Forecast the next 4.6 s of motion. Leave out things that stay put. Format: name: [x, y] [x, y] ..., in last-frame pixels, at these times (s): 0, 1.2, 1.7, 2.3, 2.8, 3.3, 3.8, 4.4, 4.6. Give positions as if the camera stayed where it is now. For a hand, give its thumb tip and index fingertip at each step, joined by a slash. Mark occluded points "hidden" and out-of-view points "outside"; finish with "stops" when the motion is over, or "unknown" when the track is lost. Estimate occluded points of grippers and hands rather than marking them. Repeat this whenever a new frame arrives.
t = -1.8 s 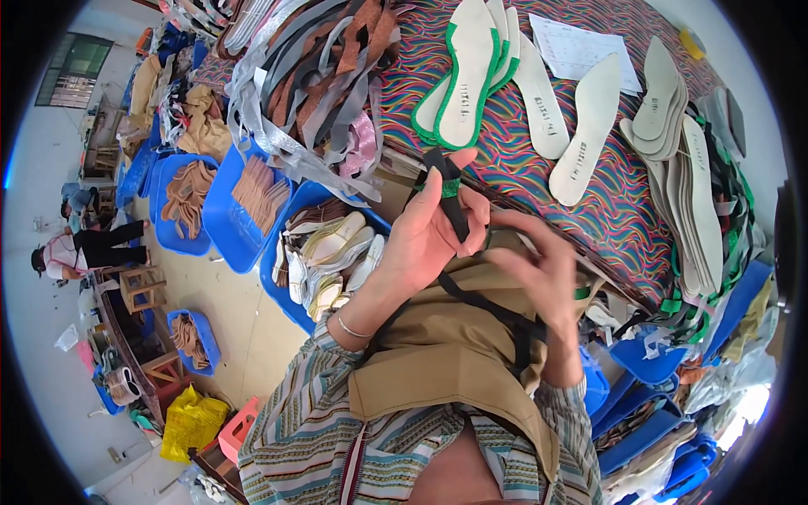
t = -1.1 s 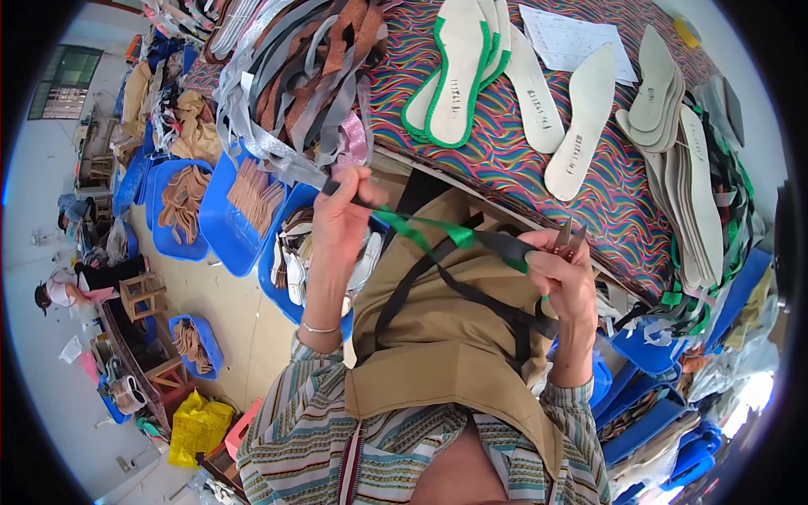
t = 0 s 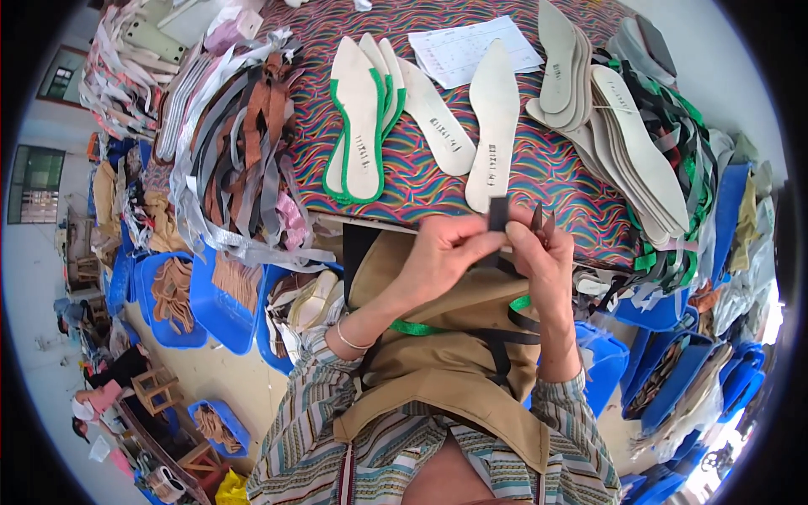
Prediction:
white pointed insole: [494, 126] [465, 190] [434, 216] [438, 217] [438, 216] [438, 215] [435, 188] [430, 177] [441, 151]
green and black trim ribbon: [497, 227] [535, 221] [487, 202] [492, 213] [495, 208] [485, 213] [476, 203] [472, 199] [485, 167]
thread snips: [542, 225] [595, 182] [530, 184] [530, 198] [540, 190] [545, 183] [516, 199] [495, 233] [512, 201]
left hand: [500, 238]/[502, 239] [480, 170]/[486, 165] [440, 199]/[466, 190] [456, 199]/[460, 184] [458, 196]/[460, 184] [458, 198]/[462, 185] [451, 142]/[456, 133] [442, 131]/[452, 126] [463, 167]/[477, 160]
right hand: [510, 226]/[498, 210] [561, 169]/[554, 158] [486, 181]/[485, 182] [485, 192]/[493, 190] [495, 191]/[500, 187] [496, 197]/[497, 198] [485, 204]/[475, 194] [468, 227]/[459, 214] [486, 188]/[477, 175]

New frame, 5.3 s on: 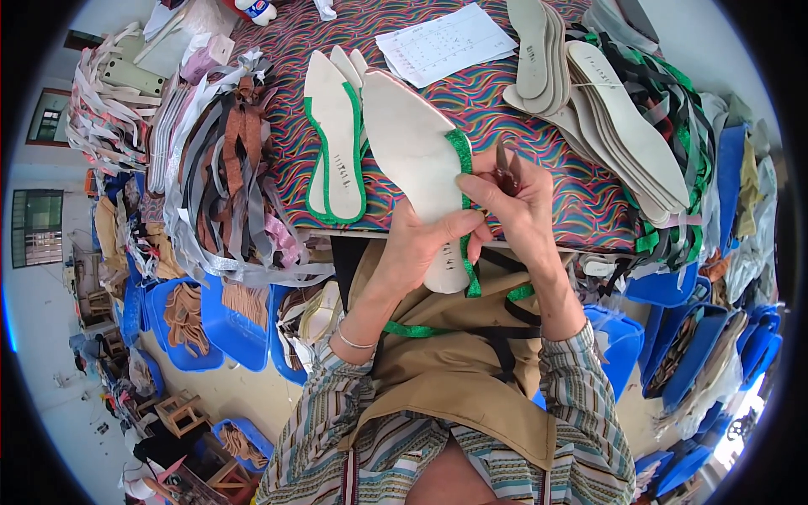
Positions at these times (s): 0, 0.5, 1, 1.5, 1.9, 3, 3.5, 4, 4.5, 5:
white pointed insole: [427, 181] [380, 157] [330, 161] [355, 199] [416, 221] [428, 257] [417, 235] [435, 224] [383, 201] [351, 187]
green and black trim ribbon: [468, 240] [443, 217] [424, 202] [455, 200] [467, 196] [475, 219] [439, 221] [478, 225] [466, 221] [485, 142]
thread snips: [506, 170] [503, 184] [472, 255] [493, 236] [511, 218] [542, 229] [494, 234] [503, 223] [531, 219] [595, 129]
left hand: [477, 213]/[480, 203] [440, 175]/[440, 165] [367, 139]/[379, 139] [406, 184]/[414, 174] [425, 236]/[426, 182] [451, 225]/[460, 226] [402, 162]/[430, 153] [453, 198]/[471, 177] [408, 191]/[422, 180] [331, 150]/[345, 146]
right hand: [467, 176]/[469, 178] [458, 191]/[457, 170] [475, 253]/[461, 221] [470, 225]/[467, 210] [485, 208]/[479, 195] [493, 232]/[496, 232] [453, 244]/[460, 242] [455, 234]/[457, 229] [487, 229]/[491, 218] [581, 121]/[580, 114]

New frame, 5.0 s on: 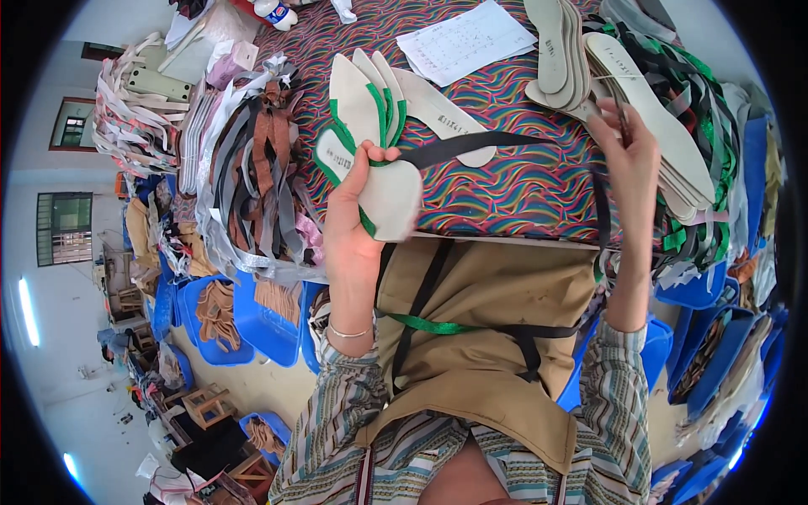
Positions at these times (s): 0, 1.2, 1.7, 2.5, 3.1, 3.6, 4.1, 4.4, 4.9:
white pointed insole: [376, 187] [377, 234] [372, 224] [413, 212] [455, 234] [459, 233] [456, 250] [468, 236] [462, 236]
green and black trim ribbon: [505, 139] [429, 206] [457, 193] stops
thread snips: [615, 121] [466, 191] [470, 271] [500, 234] [502, 154] [507, 156] [496, 131] [521, 133] [523, 144]
left hand: [355, 152]/[368, 148] [347, 197]/[359, 191] [378, 202]/[392, 202] [437, 201]/[438, 187] [480, 235]/[477, 233] [485, 236]/[483, 226] [440, 235]/[500, 249] [434, 191]/[503, 208] [434, 181]/[500, 204]
right hand: [600, 114]/[599, 106] [445, 204]/[443, 200] [467, 236]/[464, 233] [471, 238]/[486, 250] [464, 159]/[472, 164] [469, 168]/[471, 167] [469, 145]/[460, 148] [489, 143]/[490, 154] [484, 152]/[485, 163]

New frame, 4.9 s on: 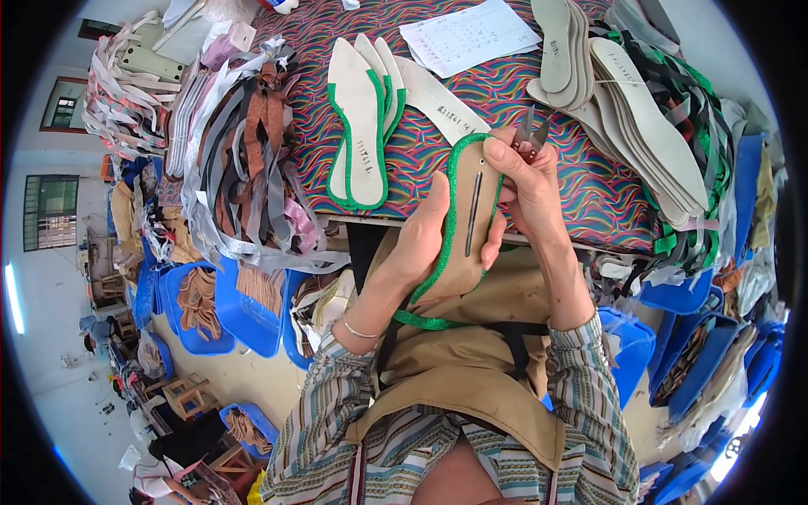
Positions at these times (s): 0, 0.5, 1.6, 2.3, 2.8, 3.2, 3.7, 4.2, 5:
white pointed insole: [462, 227] [450, 224] [376, 244] [348, 104] [321, 107] [327, 118] stops
white pointed insole: [441, 105] [441, 105] [441, 105] [441, 105] [430, 93] [418, 93] [412, 128] [414, 127] [421, 174]
green and black trim ribbon: [460, 183] [460, 183] [460, 183] [461, 179] [503, 177] [494, 200] [465, 212] [520, 179] [470, 165]
thread snips: [530, 139] [503, 146] [482, 272] [463, 195] [526, 135] [462, 136] [454, 189] [554, 131] [511, 172]
stack of green-trimmed insoles: [362, 121] [362, 121] [362, 121] [379, 96] [348, 100] stops
left hand: [438, 170]/[503, 198] [422, 158]/[489, 194] [366, 233]/[390, 222] [379, 160]/[338, 113] [351, 157]/[311, 124] [428, 112]/[378, 84] [418, 128]/[361, 93] [426, 131]/[369, 88] [424, 179]/[444, 161]
right hand: [491, 143]/[491, 155] [465, 160]/[463, 163] [472, 254]/[473, 243] [472, 196]/[475, 182] [501, 133]/[507, 130] [460, 140]/[462, 131] [460, 197]/[456, 180] [526, 137]/[511, 130] [477, 168]/[468, 152]

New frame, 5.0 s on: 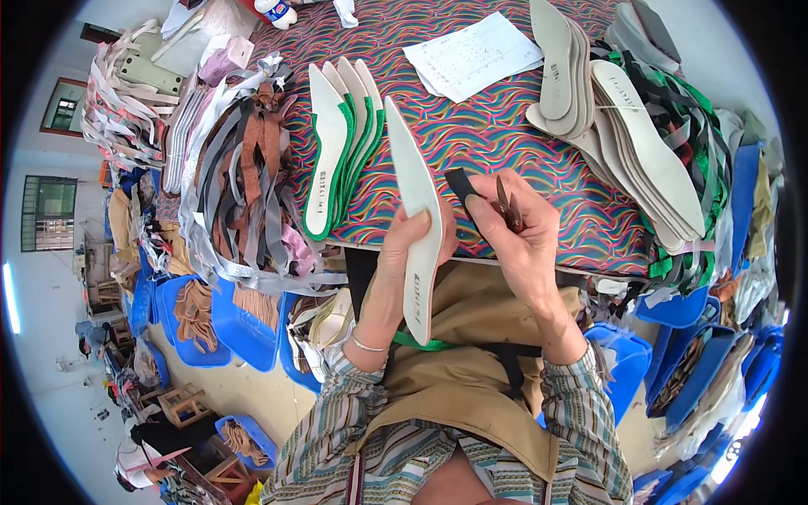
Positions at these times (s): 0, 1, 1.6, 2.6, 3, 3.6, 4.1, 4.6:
white pointed insole: [419, 217] [437, 223] [429, 206] [430, 192] [385, 174] [354, 210] [449, 282] [448, 281]
green and black trim ribbon: [468, 198] [488, 241] [470, 228] [473, 259] [452, 236] [472, 223] [498, 213] [520, 230]
thread snips: [509, 207] [517, 180] [497, 256] [515, 190] [505, 212] [524, 215] [541, 218] [598, 206]
left hand: [422, 213]/[442, 192] [454, 212]/[457, 197] [435, 172]/[448, 158] [486, 237]/[485, 230] [458, 202]/[459, 194] [365, 173]/[380, 171] [455, 275]/[475, 246] [477, 284]/[481, 258]
right hand: [475, 202]/[466, 186] [477, 196]/[472, 197] [474, 251]/[466, 231] [476, 200]/[476, 206] [475, 211]/[468, 202] [482, 260]/[480, 246] [514, 223]/[511, 210] [550, 234]/[557, 226]

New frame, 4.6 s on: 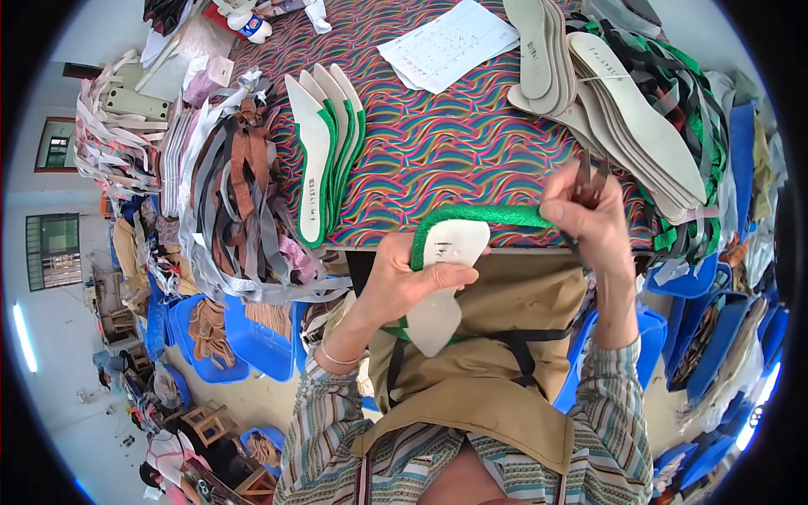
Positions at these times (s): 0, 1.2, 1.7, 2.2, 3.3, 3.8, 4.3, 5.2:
white pointed insole: [442, 275] [439, 237] [386, 210] [371, 218] [374, 245] [369, 238] [359, 232] [391, 222]
green and black trim ribbon: [511, 216] [486, 241] [472, 231] [527, 186] [520, 257] [421, 187] stops
thread snips: [588, 183] [499, 243] [541, 230] [619, 160] [423, 210] [471, 221] [481, 231] [496, 247]
left hand: [471, 275]/[474, 249] [448, 202]/[465, 174] [406, 203]/[407, 183] [338, 168]/[345, 162] [331, 207]/[338, 203] [351, 210]/[359, 199] [374, 215]/[380, 200] [415, 213]/[413, 197]
right hand: [541, 217]/[548, 208] [470, 239]/[469, 237] [495, 237]/[490, 235] [586, 189]/[572, 161] [438, 216]/[427, 231] [448, 220]/[443, 206] [469, 249]/[473, 249] [461, 251]/[485, 260]

